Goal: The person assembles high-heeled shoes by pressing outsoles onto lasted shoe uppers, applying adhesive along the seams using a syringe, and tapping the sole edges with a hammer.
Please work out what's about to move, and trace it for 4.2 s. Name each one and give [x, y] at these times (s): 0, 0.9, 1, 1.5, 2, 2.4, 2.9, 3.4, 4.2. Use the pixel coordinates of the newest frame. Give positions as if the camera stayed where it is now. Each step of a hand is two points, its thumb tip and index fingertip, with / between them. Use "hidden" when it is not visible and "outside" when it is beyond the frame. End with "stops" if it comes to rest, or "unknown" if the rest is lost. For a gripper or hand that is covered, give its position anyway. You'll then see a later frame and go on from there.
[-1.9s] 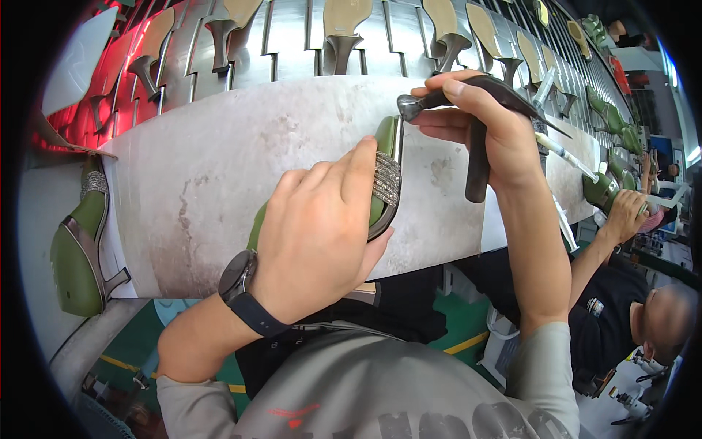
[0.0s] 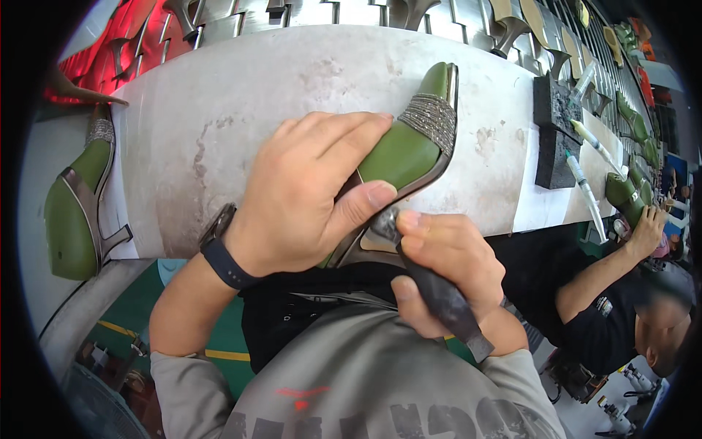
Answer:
high-heeled shoe on green last: [393, 165] [387, 154] [376, 176] [395, 174] [396, 168] [414, 152] [406, 143] [358, 189] [323, 193]
dark cobbler's hammer: [437, 291] [456, 269] [477, 249] [485, 281] [419, 311] [539, 196] [507, 92] [581, 387] [451, 340]
left hand: [388, 187]/[385, 115] [385, 165]/[385, 107] [390, 156]/[385, 101] [389, 222]/[408, 86] [383, 198]/[403, 96] [429, 173]/[413, 60] [424, 158]/[422, 13] [528, 227]/[600, 144] [396, 262]/[376, 246]
right hand: [399, 266]/[413, 234] [414, 247]/[425, 212] [435, 237]/[445, 199] [445, 266]/[475, 231] [400, 245]/[403, 234] [515, 186]/[515, 155] [487, 65]/[474, 60] [524, 417]/[583, 353] [416, 341]/[424, 319]

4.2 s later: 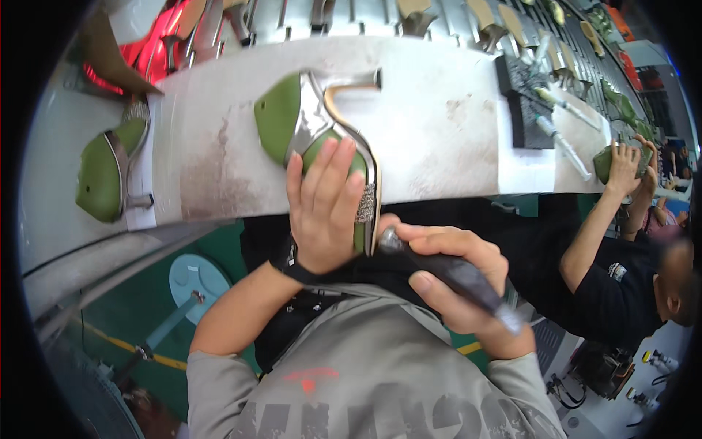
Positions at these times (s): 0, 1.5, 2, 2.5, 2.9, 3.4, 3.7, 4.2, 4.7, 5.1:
high-heeled shoe on green last: [320, 137] [324, 162] [322, 155] [332, 164] [333, 163] [321, 154] [319, 162] [313, 159] [314, 149] [311, 141]
dark cobbler's hammer: [450, 272] [441, 133] [447, 126] [408, 93] [390, 75] [391, 88] [361, 73] [350, 64] [377, 78] [383, 92]
left hand: [388, 208]/[362, 168] [374, 217]/[373, 206] [371, 210]/[369, 200] [377, 218]/[376, 210] [380, 220]/[378, 211] [370, 209]/[366, 199] [369, 216]/[367, 209] [365, 211]/[363, 202] [375, 209]/[354, 183] [379, 204]/[352, 174]
right hand: [415, 280]/[417, 248] [411, 164]/[409, 151] [437, 139]/[418, 126] [387, 113]/[378, 115] [354, 110]/[355, 109] [400, 57]/[387, 71] [360, 44]/[364, 66] [343, 32]/[344, 59] [353, 40]/[353, 66] [361, 58]/[360, 76]

